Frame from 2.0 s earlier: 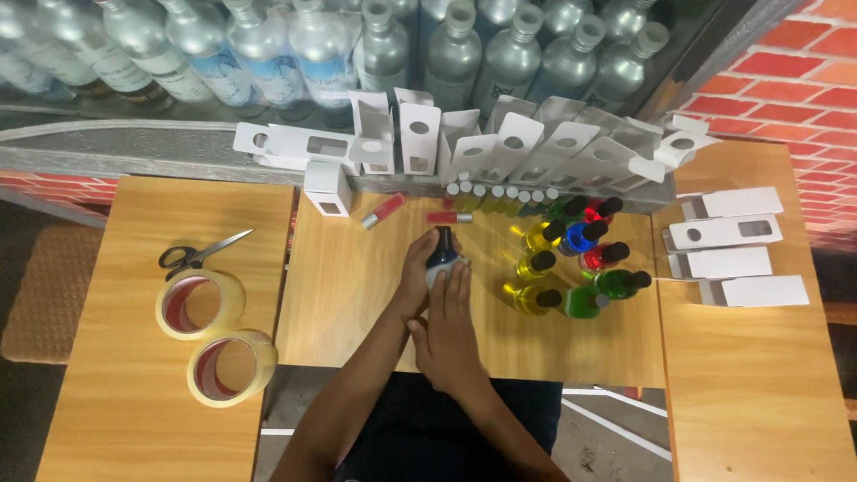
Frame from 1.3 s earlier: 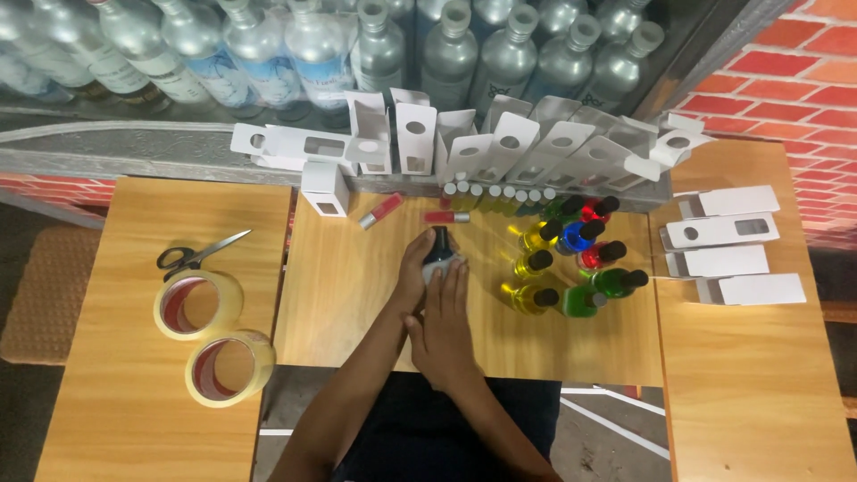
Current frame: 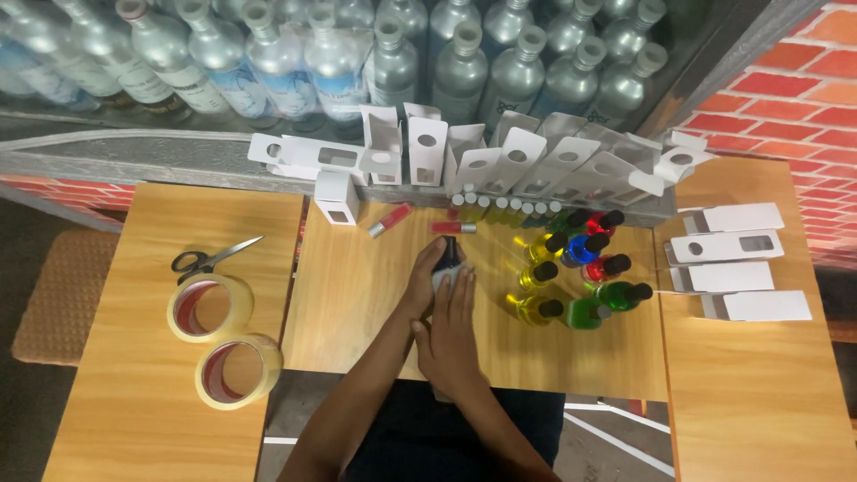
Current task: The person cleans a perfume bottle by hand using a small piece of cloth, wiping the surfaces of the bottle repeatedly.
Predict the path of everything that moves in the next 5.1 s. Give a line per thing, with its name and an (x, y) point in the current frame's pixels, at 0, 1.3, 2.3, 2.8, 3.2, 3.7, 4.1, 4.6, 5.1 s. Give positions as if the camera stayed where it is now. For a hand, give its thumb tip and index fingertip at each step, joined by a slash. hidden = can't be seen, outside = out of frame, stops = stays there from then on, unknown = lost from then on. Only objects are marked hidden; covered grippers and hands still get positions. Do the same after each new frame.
dark blue perfume bottle with black cap: (449, 261) (441, 268) (435, 266) (430, 269) stops
left hand: (446, 239)/(464, 253) (445, 249)/(447, 266) (433, 249)/(437, 262) (426, 258)/(446, 253) (429, 257)/(442, 271) (430, 254)/(437, 268) (429, 254)/(439, 264) (426, 256)/(445, 275) (426, 253)/(442, 271)
right hand: (414, 319)/(448, 274) (426, 302)/(446, 253) (407, 306)/(430, 261) (400, 302)/(426, 258) (403, 318)/(427, 271) (408, 310)/(434, 267) (404, 309)/(431, 266) (404, 325)/(432, 280) (400, 322)/(428, 275)

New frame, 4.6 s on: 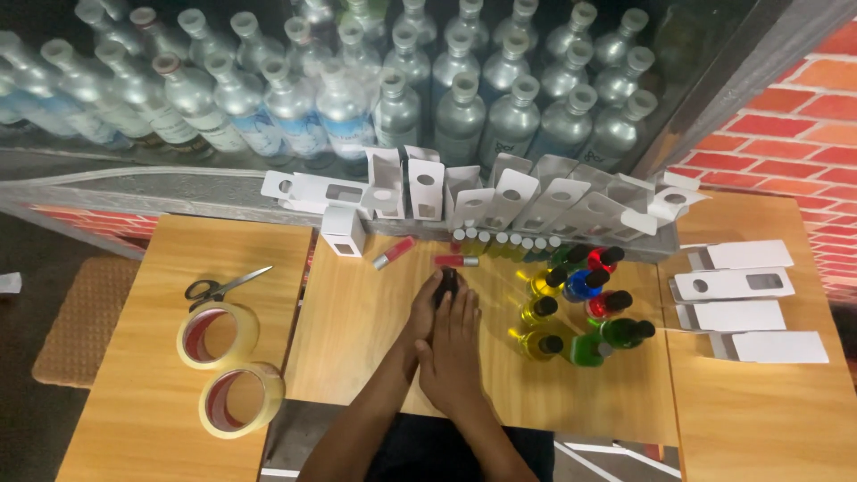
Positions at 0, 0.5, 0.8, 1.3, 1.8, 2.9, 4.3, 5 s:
left hand: (442, 271)/(460, 289) (442, 269)/(457, 286) (450, 270)/(456, 286) (443, 268)/(460, 281) (448, 269)/(460, 279) (441, 263)/(461, 262) (434, 268)/(449, 276) (437, 269)/(443, 280)
right hand: (420, 338)/(447, 294) (417, 334)/(444, 289) (421, 330)/(447, 285) (416, 341)/(443, 297) (428, 319)/(447, 274) (422, 311)/(447, 267) (428, 303)/(450, 261) (423, 301)/(447, 262)

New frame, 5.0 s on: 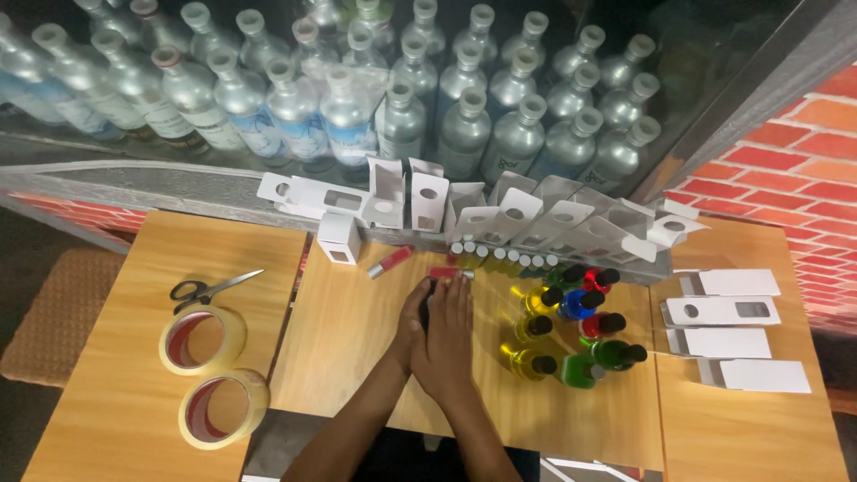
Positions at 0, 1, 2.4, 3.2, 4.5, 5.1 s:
left hand: (430, 283)/(435, 294) (431, 280)/(433, 294) (448, 289)/(457, 287) (450, 287)/(445, 294) stops
right hand: (414, 316)/(441, 277) (412, 333)/(439, 290) (419, 318)/(449, 278) (427, 346)/(450, 303) (434, 354)/(449, 311) (428, 348)/(445, 305)

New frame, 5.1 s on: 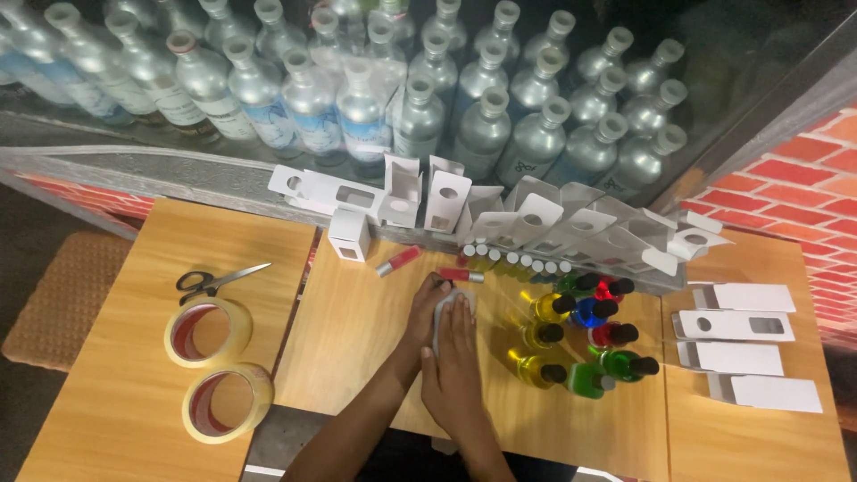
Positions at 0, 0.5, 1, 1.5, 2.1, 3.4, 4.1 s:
left hand: (449, 284)/(443, 294) (438, 276)/(452, 286) (429, 273)/(447, 282) (432, 272)/(448, 277) (434, 269)/(454, 279) (451, 275)/(455, 284) (459, 286)/(459, 289)
right hand: (427, 345)/(445, 302) (427, 346)/(450, 301) (416, 366)/(439, 320) (419, 365)/(441, 320) (418, 359)/(443, 314) (424, 352)/(449, 307) (427, 344)/(452, 298)

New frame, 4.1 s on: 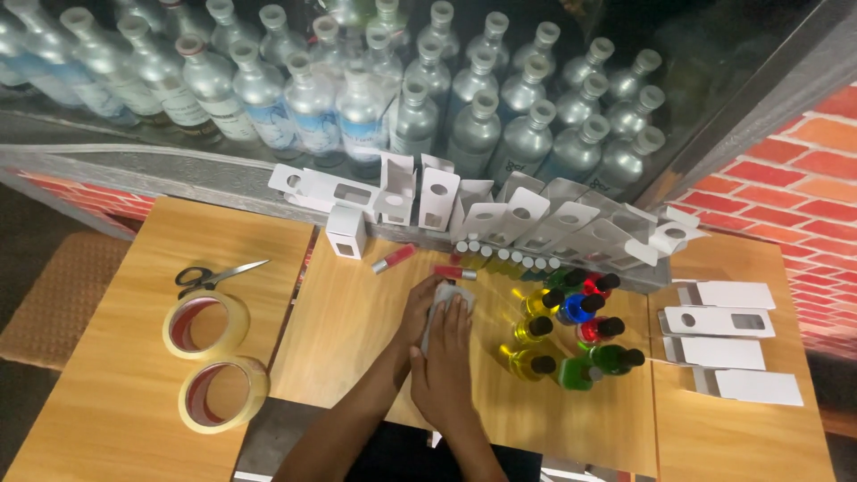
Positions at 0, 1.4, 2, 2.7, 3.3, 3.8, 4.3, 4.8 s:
dark blue perfume bottle with black cap: (439, 303) (452, 307) (451, 305) (441, 311) (451, 303) stops
small light grey cloth: (447, 305) (449, 323) (451, 322) (452, 307) (455, 308) (458, 304) (457, 311) (455, 319)
left hand: (447, 289)/(448, 292) (457, 286)/(461, 295) (455, 284)/(460, 294) (448, 287)/(446, 295) (454, 284)/(464, 292) (454, 285)/(467, 288) (456, 284)/(474, 291) (456, 283)/(473, 290)
right hand: (415, 343)/(440, 299) (414, 363)/(442, 323) (417, 363)/(444, 322) (419, 345)/(449, 303) (423, 351)/(452, 309) (422, 343)/(452, 303) (419, 351)/(447, 309) (420, 361)/(446, 321)

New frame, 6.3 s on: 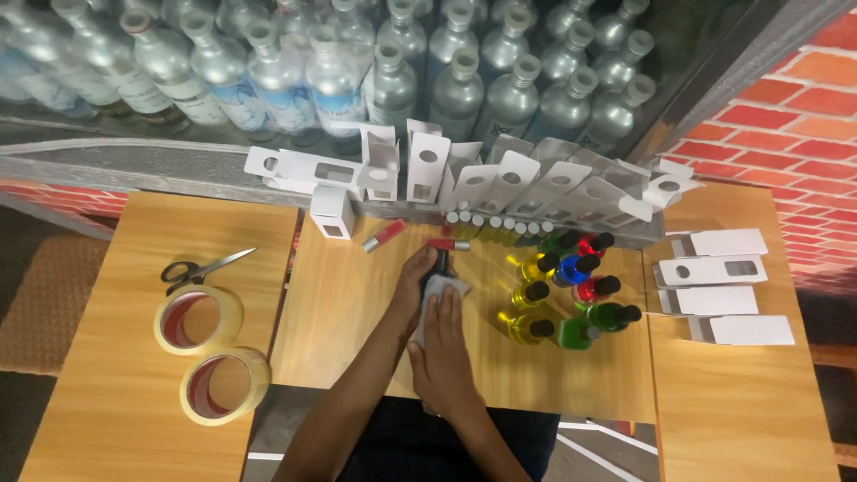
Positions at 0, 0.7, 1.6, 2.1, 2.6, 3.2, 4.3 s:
small light grey cloth: (441, 295) (442, 298) (441, 278) (443, 277) (441, 285) (440, 283) (446, 289)
left hand: (436, 250)/(439, 262) (436, 251)/(454, 266) (437, 250)/(456, 266) (437, 253)/(462, 267) (440, 247)/(470, 272) (437, 249)/(451, 267) (438, 253)/(458, 266)
right hand: (411, 340)/(433, 296) (410, 343)/(432, 298) (406, 322)/(428, 278) (410, 318)/(433, 274) (405, 331)/(431, 286) (409, 325)/(433, 281) (415, 331)/(443, 289)

